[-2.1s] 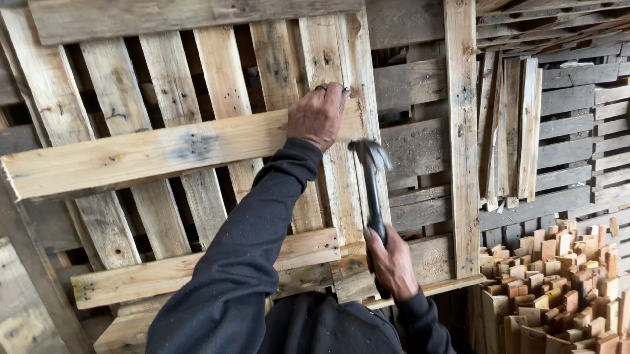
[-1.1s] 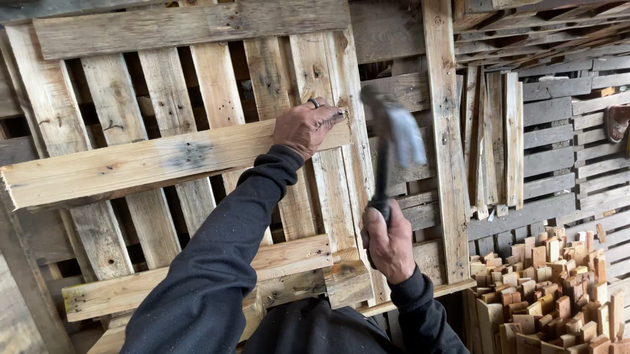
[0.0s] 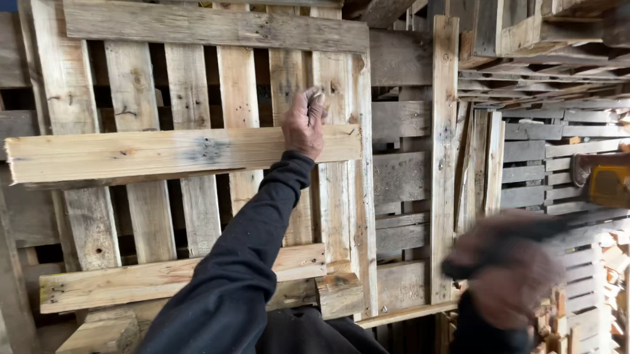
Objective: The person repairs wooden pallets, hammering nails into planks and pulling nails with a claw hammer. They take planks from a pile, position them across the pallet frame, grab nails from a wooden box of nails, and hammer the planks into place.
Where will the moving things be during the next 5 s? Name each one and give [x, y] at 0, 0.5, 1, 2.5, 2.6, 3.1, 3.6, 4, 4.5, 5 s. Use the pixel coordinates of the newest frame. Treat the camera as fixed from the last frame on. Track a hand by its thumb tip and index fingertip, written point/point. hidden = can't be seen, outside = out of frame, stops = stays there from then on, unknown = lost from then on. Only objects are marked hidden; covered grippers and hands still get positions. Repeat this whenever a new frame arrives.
claw hammer with black grip: [561, 224] [502, 202] [459, 180] [360, 191] [359, 190] [354, 195] [389, 195] [380, 195] [416, 209] [567, 300]
handful of dark nails: [315, 99] [307, 100] [304, 98] [304, 154] [306, 158] [305, 177] [303, 185] [306, 132] [315, 147] [278, 104]
left hand: [320, 99]/[320, 93] [308, 93]/[308, 95] [312, 96]/[311, 95] [301, 127]/[301, 137] [302, 129]/[303, 142] [301, 153]/[308, 160] [305, 168]/[309, 166] [323, 129]/[320, 129] [331, 144]/[328, 138] [285, 95]/[284, 94]
right hand: [507, 256]/[485, 242] [476, 239]/[460, 234] [437, 211]/[424, 215] [357, 218]/[353, 229] [357, 225]/[354, 233] [349, 224]/[346, 229] [375, 244]/[371, 228] [371, 236]/[367, 237] [395, 258]/[379, 243] [495, 287]/[467, 266]

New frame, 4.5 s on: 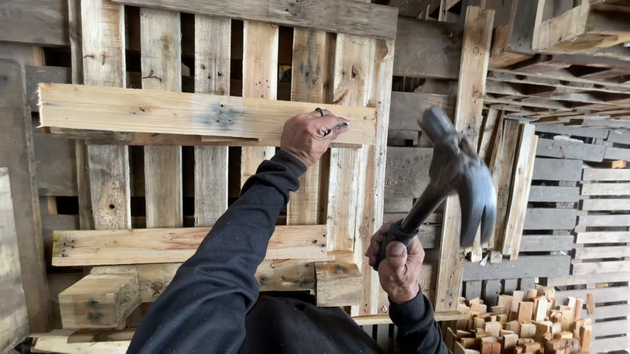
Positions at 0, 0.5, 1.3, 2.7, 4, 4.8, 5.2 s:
claw hammer with black grip: [429, 200] [593, 298] [496, 195] [190, 151] [205, 155] [176, 107] [172, 106]
handful of dark nails: [331, 130] [298, 84] [284, 78] [77, 145] [84, 96] [68, 90] [104, 80]
left hand: [346, 128]/[345, 122] [305, 74]/[305, 74] [289, 69]/[287, 69] [63, 127]/[79, 121] [92, 81]/[96, 77] [80, 74]/[82, 71] [110, 64]/[109, 81]
right hand: [402, 248]/[387, 234] [509, 279]/[479, 256] [473, 227]/[449, 228] [193, 189]/[207, 189] [190, 195]/[207, 193] [171, 164]/[192, 171] [182, 159]/[193, 169]

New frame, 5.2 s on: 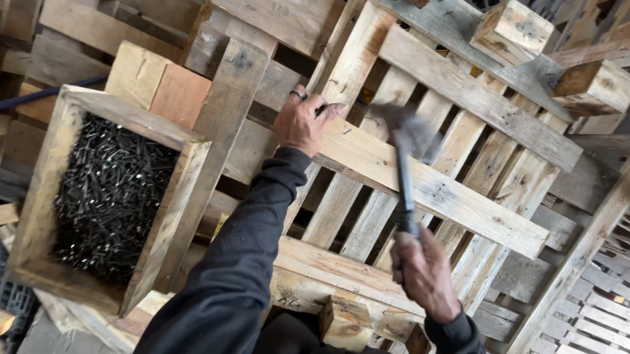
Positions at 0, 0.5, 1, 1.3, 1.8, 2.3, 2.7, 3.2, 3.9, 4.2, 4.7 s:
claw hammer with black grip: [406, 182] [422, 177] [429, 185] [430, 182] [416, 191] [445, 172] [457, 159] [403, 192] [616, 349] [594, 249] outside
handful of dark nails: [322, 110] [319, 103] [314, 109] [313, 111] [313, 113] [308, 117] [302, 127] [301, 125] [299, 104] stops
left hand: [342, 106]/[320, 109] [339, 97]/[320, 107] [336, 102]/[315, 118] [336, 105]/[310, 123] [335, 106]/[311, 123] [332, 111]/[305, 129] [323, 120]/[302, 137] [323, 118]/[306, 134] [301, 94]/[300, 106] [303, 95]/[301, 104] [297, 94]/[298, 107]
right hand: [405, 236]/[396, 239] [419, 221]/[408, 230] [441, 213]/[419, 230] [444, 207]/[420, 229] [431, 214]/[407, 235] [461, 194]/[435, 216] [478, 177]/[452, 206] [407, 240]/[395, 246] [526, 273]/[495, 252] [537, 296]/[478, 271] [567, 247]/[534, 223]

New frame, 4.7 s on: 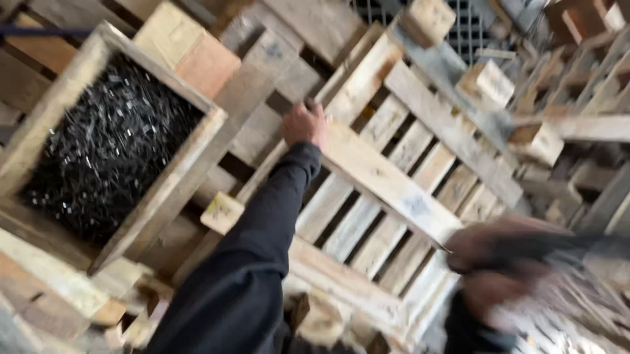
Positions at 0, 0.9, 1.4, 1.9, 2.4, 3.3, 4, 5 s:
claw hammer with black grip: [561, 248] [361, 191] [358, 205] [356, 211] [360, 214] [360, 211] [434, 189] [515, 243]
handful of dark nails: [310, 106] [289, 138] [299, 158] [297, 156] [309, 144] [316, 149] [280, 144] hidden
left hand: [314, 97]/[310, 110] [283, 122]/[290, 115] [305, 143]/[305, 147] [307, 157]/[311, 153] [310, 139]/[314, 134] [328, 147]/[330, 141] [291, 134]/[284, 142] [288, 136]/[284, 145]
right hand: [518, 249]/[495, 230] [359, 228]/[352, 238] [353, 232]/[348, 243] [346, 239]/[340, 249] [353, 248]/[345, 249] [350, 240]/[343, 240] [404, 235]/[386, 241] [435, 238]/[423, 234]

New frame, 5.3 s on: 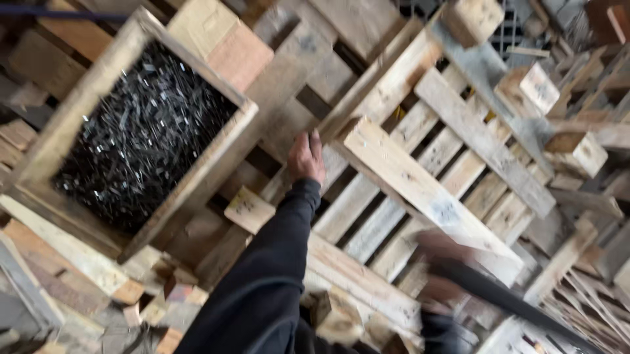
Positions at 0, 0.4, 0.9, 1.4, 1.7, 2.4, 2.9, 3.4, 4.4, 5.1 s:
claw hammer with black grip: [512, 303] [547, 279] [593, 247] [495, 203] [385, 209] [468, 292] [468, 288] [478, 294] outside [482, 272]
handful of dark nails: hidden hidden hidden hidden [316, 160] [399, 249] [421, 240] [439, 221] [438, 178] [431, 165]
left hand: [316, 132]/[312, 143] [319, 131]/[314, 139] [320, 132]/[314, 141] [310, 120]/[307, 135] [308, 140]/[319, 139] [401, 232]/[402, 234] [433, 230]/[423, 233] [451, 228]/[442, 221] [450, 173]/[445, 168] [441, 166]/[441, 165]
right hand: [427, 229]/[412, 229] [559, 255]/[522, 244] [514, 241]/[504, 218] [428, 237]/[418, 238] [382, 247]/[372, 254] [450, 318]/[430, 314] [450, 317]/[438, 315] [462, 331]/[445, 322] outside [471, 308]/[454, 306]

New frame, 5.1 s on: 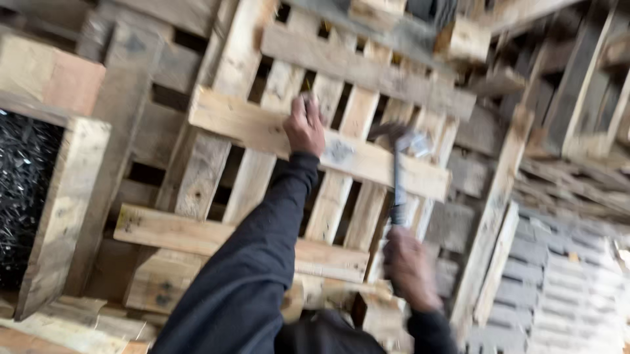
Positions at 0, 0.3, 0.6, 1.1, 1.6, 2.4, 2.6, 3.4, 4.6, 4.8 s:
claw hammer with black grip: [399, 187] [596, 310] [427, 187] [391, 201] [368, 210] [363, 197] [468, 196] [381, 196] [382, 189] [354, 184]
handful of dark nails: [306, 103] [307, 102] [303, 104] [305, 176] [299, 153] [320, 153] [304, 133] [298, 102] [297, 95] [275, 103]
left hand: [315, 100]/[315, 99] [311, 97]/[311, 88] [313, 100]/[314, 102] [308, 153]/[308, 157] [309, 151]/[312, 151] [330, 152]/[328, 145] [315, 126]/[318, 121] [302, 91]/[302, 91] [302, 83]/[303, 84] [288, 91]/[291, 94]
right hand: [396, 226]/[388, 231] [542, 258]/[534, 228] [407, 236]/[400, 237] [385, 252]/[377, 247] [365, 246]/[362, 252] [367, 233]/[362, 240] [419, 251]/[403, 240] [390, 236]/[385, 237] [370, 224]/[367, 230] [357, 224]/[364, 231]

